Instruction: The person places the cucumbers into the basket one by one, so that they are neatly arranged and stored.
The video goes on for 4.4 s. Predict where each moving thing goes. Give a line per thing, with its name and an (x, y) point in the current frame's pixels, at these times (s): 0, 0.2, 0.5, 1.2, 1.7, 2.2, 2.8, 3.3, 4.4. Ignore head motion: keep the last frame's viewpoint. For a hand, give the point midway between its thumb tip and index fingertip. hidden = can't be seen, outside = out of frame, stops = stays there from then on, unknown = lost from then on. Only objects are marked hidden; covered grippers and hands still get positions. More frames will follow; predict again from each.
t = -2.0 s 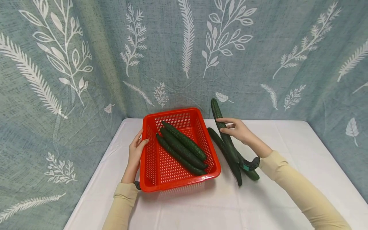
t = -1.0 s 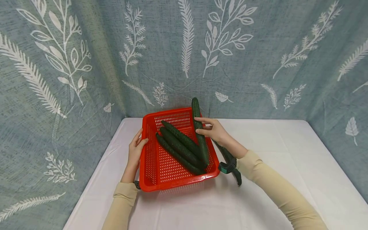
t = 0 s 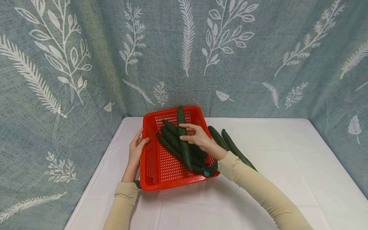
dark green cucumber: (183, 139) (182, 139) (180, 140) (177, 143) (176, 145) (161, 154) stops
right hand: (173, 130) (172, 130) (171, 131) (167, 136) (166, 138) (166, 138) (169, 135) (172, 131) (190, 121)

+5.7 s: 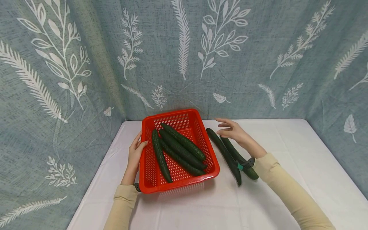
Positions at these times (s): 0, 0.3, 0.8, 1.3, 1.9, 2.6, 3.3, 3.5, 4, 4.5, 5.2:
thick dark green cucumber: (237, 157) (237, 157) (237, 157) (237, 157) (237, 157) (237, 157) (236, 156) (236, 156) (237, 155) (238, 152) (235, 145)
right hand: (209, 125) (213, 127) (218, 134) (220, 141) (222, 148) (221, 150) (221, 150) (221, 150) (222, 149) (223, 144) (221, 136)

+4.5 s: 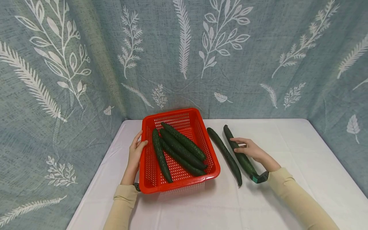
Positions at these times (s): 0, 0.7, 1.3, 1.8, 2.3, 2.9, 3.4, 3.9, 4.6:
thick dark green cucumber: (239, 153) (236, 145) (232, 139) (226, 133) (221, 132) (210, 130) (202, 131) (195, 134) (187, 140)
right hand: (224, 144) (222, 136) (218, 129) (214, 124) (207, 122) (198, 121) (190, 121) (183, 125) (175, 130)

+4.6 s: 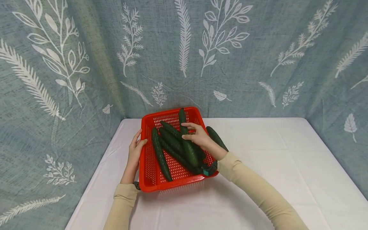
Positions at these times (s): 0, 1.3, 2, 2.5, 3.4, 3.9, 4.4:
thick dark green cucumber: (187, 139) (181, 144) (167, 152) stops
right hand: (175, 129) (170, 134) (174, 133) (179, 130) (194, 126) (203, 128) (207, 132)

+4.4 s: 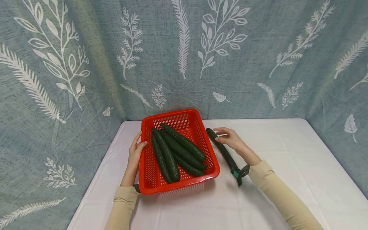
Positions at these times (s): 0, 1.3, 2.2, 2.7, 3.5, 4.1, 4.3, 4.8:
slender dark green cucumber: (227, 156) (227, 155) (227, 155) (227, 155) (227, 146) (224, 138) (221, 136) (213, 132)
right hand: (207, 133) (211, 144) (211, 146) (212, 144) (214, 134) (211, 125) (209, 123) (201, 120)

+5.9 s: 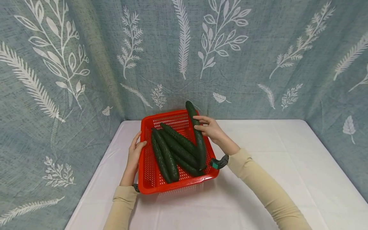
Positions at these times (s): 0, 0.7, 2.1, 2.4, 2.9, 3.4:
slender dark green cucumber: (198, 134) (192, 137) (181, 148) stops
right hand: (187, 122) (181, 125) (177, 131) (180, 130) (187, 127) (199, 123)

